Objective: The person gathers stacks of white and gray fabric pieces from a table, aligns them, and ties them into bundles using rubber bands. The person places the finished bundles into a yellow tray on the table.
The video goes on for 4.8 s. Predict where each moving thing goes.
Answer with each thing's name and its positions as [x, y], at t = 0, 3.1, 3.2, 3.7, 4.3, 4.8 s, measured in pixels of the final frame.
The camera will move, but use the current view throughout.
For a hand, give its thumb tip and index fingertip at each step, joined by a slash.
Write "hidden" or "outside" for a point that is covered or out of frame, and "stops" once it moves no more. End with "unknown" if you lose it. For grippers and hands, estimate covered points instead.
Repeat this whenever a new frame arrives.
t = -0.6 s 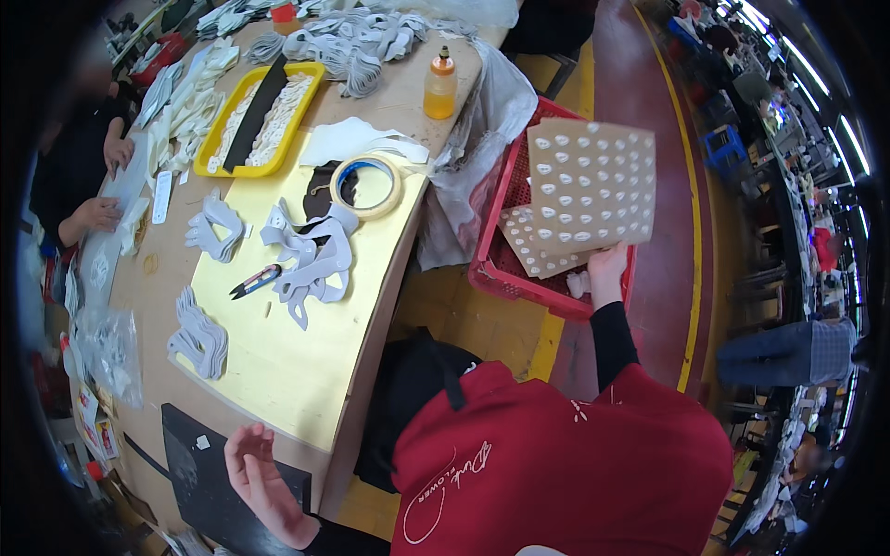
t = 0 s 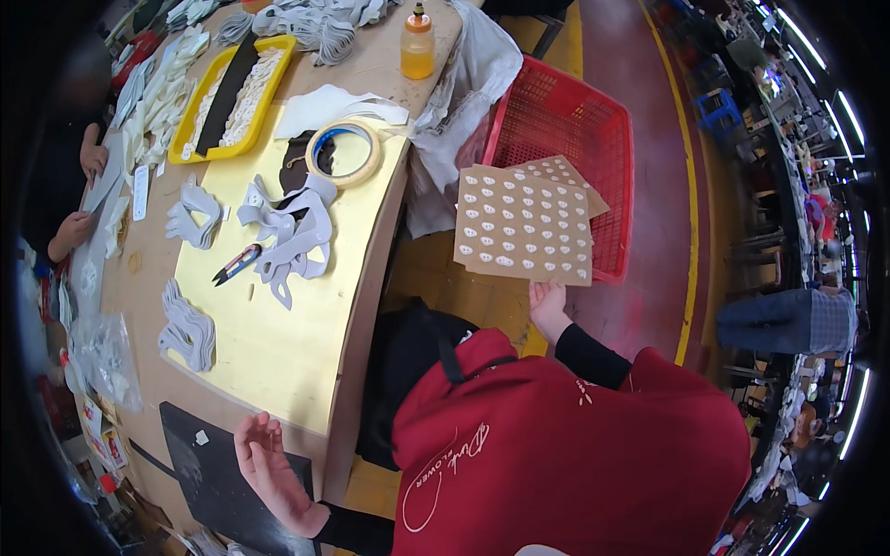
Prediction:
stack of white shoe upper pieces: hidden outside outside [218, 555] outside outside

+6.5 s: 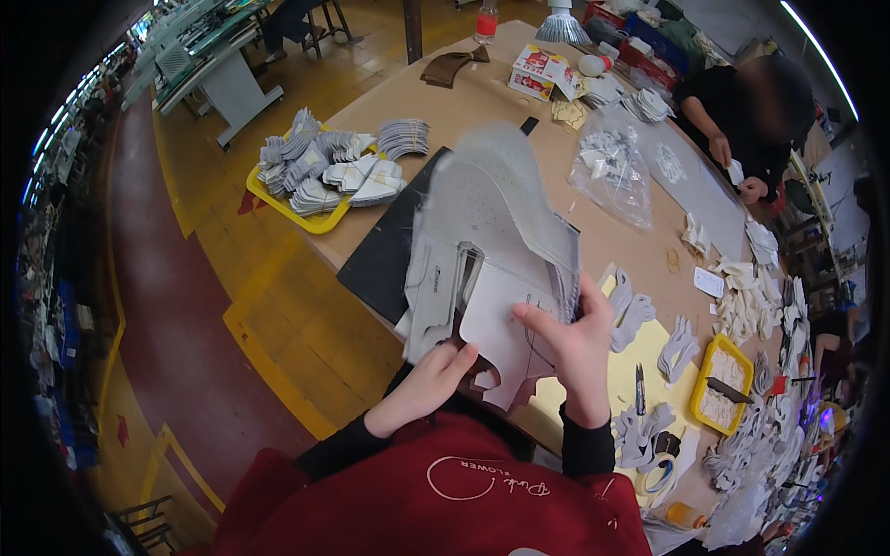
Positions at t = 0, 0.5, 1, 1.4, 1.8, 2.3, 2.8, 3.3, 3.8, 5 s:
stack of white shoe upper pieces: [494, 257] [608, 122] [627, 146] [583, 142] [523, 128] [507, 298] [510, 327] [525, 313] stops
left hand: [472, 345]/[482, 346] [507, 118]/[602, 145] [509, 156]/[574, 170] [460, 125]/[570, 115] [476, 151]/[524, 162] [516, 399]/[536, 358] [462, 360]/[459, 312] [504, 318]/[518, 307] [487, 319]/[508, 311] [477, 343]/[494, 329]
right hand: [518, 309]/[545, 255] [595, 230]/[715, 138] [613, 271]/[677, 156] [553, 269]/[681, 145] [550, 278]/[625, 176] [559, 320]/[563, 294] [550, 370]/[576, 336] [550, 364]/[551, 337] [557, 353]/[556, 336] [606, 326]/[556, 323]

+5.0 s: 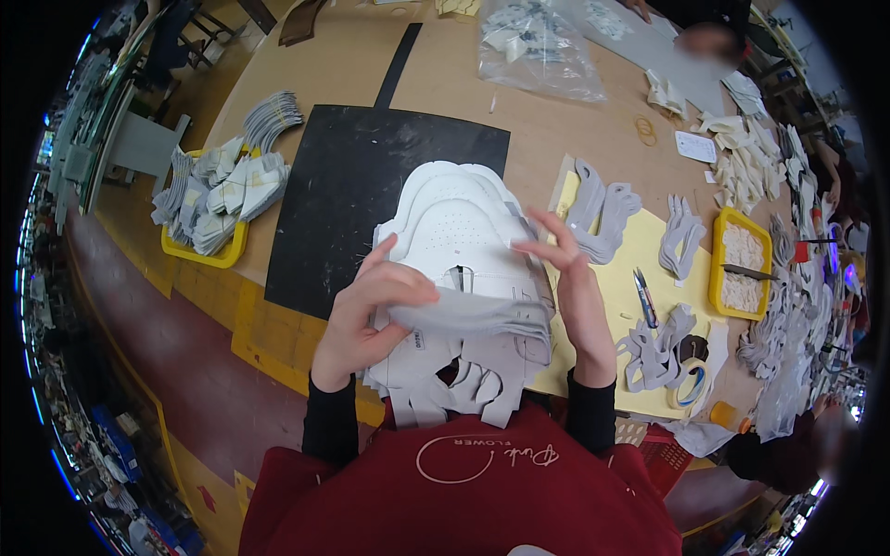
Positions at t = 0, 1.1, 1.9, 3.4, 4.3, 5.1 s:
left hand: [420, 323]/[428, 305] [427, 307]/[444, 289] [428, 305]/[435, 286] [429, 336]/[432, 318] [430, 340]/[427, 321] [426, 328]/[431, 308]
right hand: [575, 257]/[512, 263] [529, 235]/[519, 221] [535, 221]/[502, 224] [518, 237]/[520, 221] [514, 251]/[506, 230] [533, 277]/[506, 270]

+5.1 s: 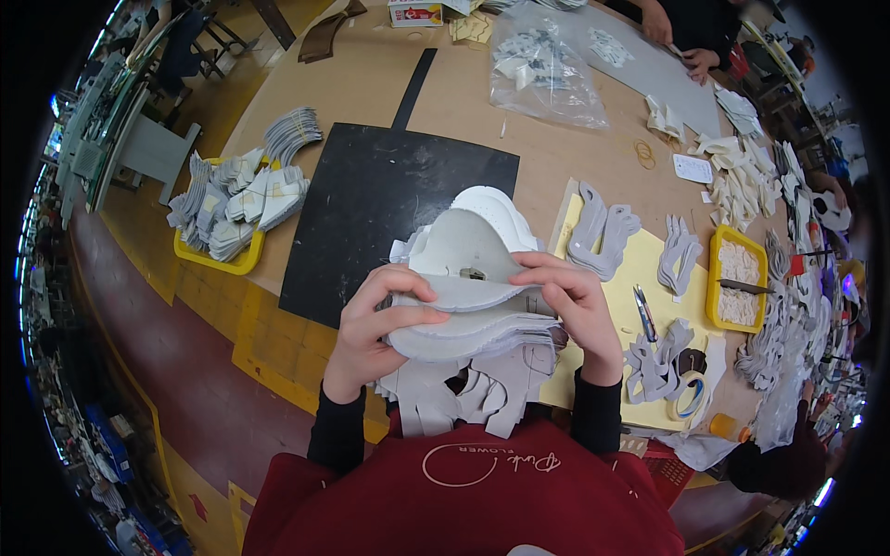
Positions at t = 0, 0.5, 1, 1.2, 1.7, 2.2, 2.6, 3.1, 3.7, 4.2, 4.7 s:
stack of white shoe upper pieces: [473, 278] [477, 266] [475, 311] [460, 430] [460, 430] [460, 430] [460, 430] [465, 309] [468, 296] [475, 312] [386, 281]
stack of white shoe upper pieces: hidden hidden hidden [526, 260] [395, 470] [311, 353] [253, 220] [342, 86] [394, 117] stops
left hand: [439, 338]/[446, 317] [443, 313]/[430, 240] [434, 300]/[411, 258] [449, 385]/[453, 340] outside/[429, 301] [357, 482]/[307, 285] [364, 398]/[349, 360] [498, 360]/[507, 318] [428, 303]/[396, 257] [420, 309]/[396, 279] [455, 332]/[494, 292]
right hand: [540, 290]/[514, 284] [532, 338]/[506, 296] [514, 324]/[522, 287] [549, 326]/[561, 282] [459, 518]/[542, 468] [400, 374]/[391, 289] [333, 242]/[321, 158] [412, 38]/[408, 39] [530, 220]/[538, 188] [514, 308]/[527, 262] [506, 369]/[523, 297]

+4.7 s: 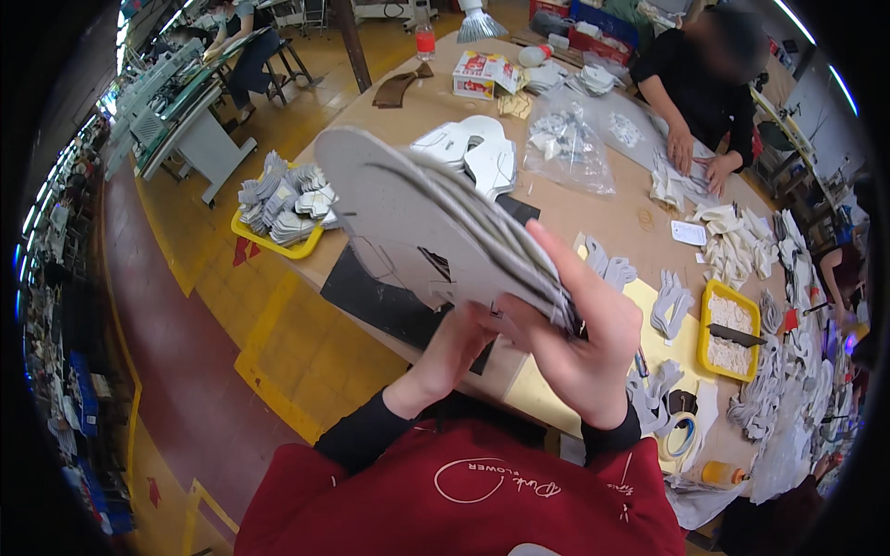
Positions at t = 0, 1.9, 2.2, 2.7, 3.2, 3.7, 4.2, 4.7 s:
stack of white shoe upper pieces: [445, 236] [382, 264] [425, 264] [414, 272] [399, 287] [414, 258] [397, 251] [431, 277]
left hand: [478, 308]/[510, 293] [409, 341]/[433, 205] [421, 309]/[448, 196] [429, 297]/[458, 199] [423, 320]/[447, 210] [394, 237]/[447, 211] [356, 258]/[421, 232] [463, 300]/[473, 272]
right hand: [517, 305]/[532, 230] [492, 297]/[489, 272] [432, 319]/[527, 157] [473, 263]/[535, 151] [445, 336]/[499, 180] [471, 333]/[496, 280] [457, 341]/[470, 287] [486, 292]/[491, 226]

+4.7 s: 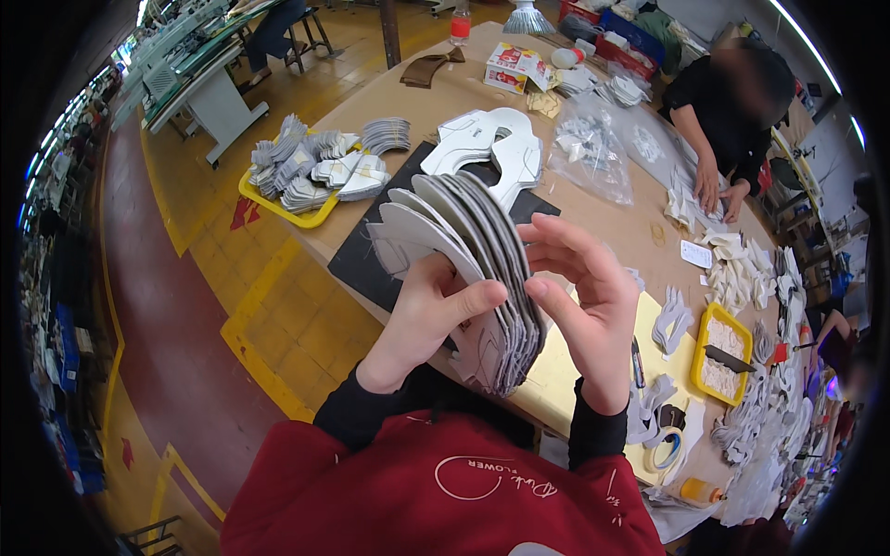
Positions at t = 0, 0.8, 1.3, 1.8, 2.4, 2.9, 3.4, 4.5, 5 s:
stack of white shoe upper pieces: [470, 264] [496, 262] [500, 263] [501, 263] [503, 258] [502, 259] [497, 257] [488, 245] [450, 241]
left hand: [499, 291]/[502, 264] [509, 293]/[520, 251] [525, 299]/[534, 251] [521, 294]/[531, 250] [519, 290]/[529, 255] [516, 290]/[526, 256] [513, 287]/[519, 260] [497, 274]/[516, 258] [368, 193]/[419, 181]
right hand: [521, 286]/[535, 220] [545, 280]/[552, 213] [544, 279]/[557, 201] [548, 268]/[579, 192] [543, 270]/[563, 220] [553, 263]/[563, 219] [552, 259]/[555, 231] [534, 266]/[576, 196] [543, 298]/[547, 254]

